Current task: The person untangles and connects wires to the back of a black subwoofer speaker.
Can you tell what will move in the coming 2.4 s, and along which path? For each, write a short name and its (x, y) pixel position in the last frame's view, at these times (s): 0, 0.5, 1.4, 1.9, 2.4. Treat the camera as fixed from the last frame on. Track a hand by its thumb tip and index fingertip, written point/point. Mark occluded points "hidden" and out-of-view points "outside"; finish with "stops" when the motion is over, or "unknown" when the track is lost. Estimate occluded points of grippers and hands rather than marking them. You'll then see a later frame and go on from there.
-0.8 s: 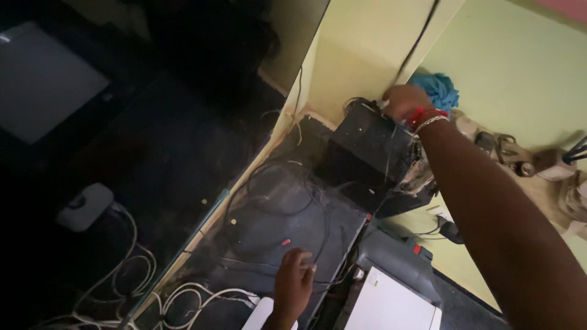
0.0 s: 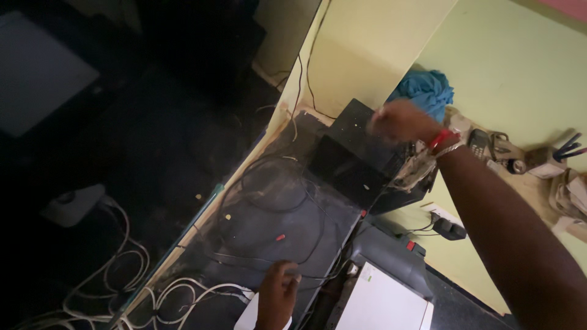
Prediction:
thin black wire: (378, 119) (396, 98) (412, 136) (411, 139) (411, 142)
left hand: (298, 278)/(293, 264) (297, 277)/(292, 264) (291, 279)/(287, 265) (292, 279)/(288, 265) (285, 261)/(278, 249)
right hand: (377, 123)/(380, 125) (398, 115)/(397, 103) (409, 121)/(411, 120) (349, 113)/(355, 111) (301, 139)/(305, 147)

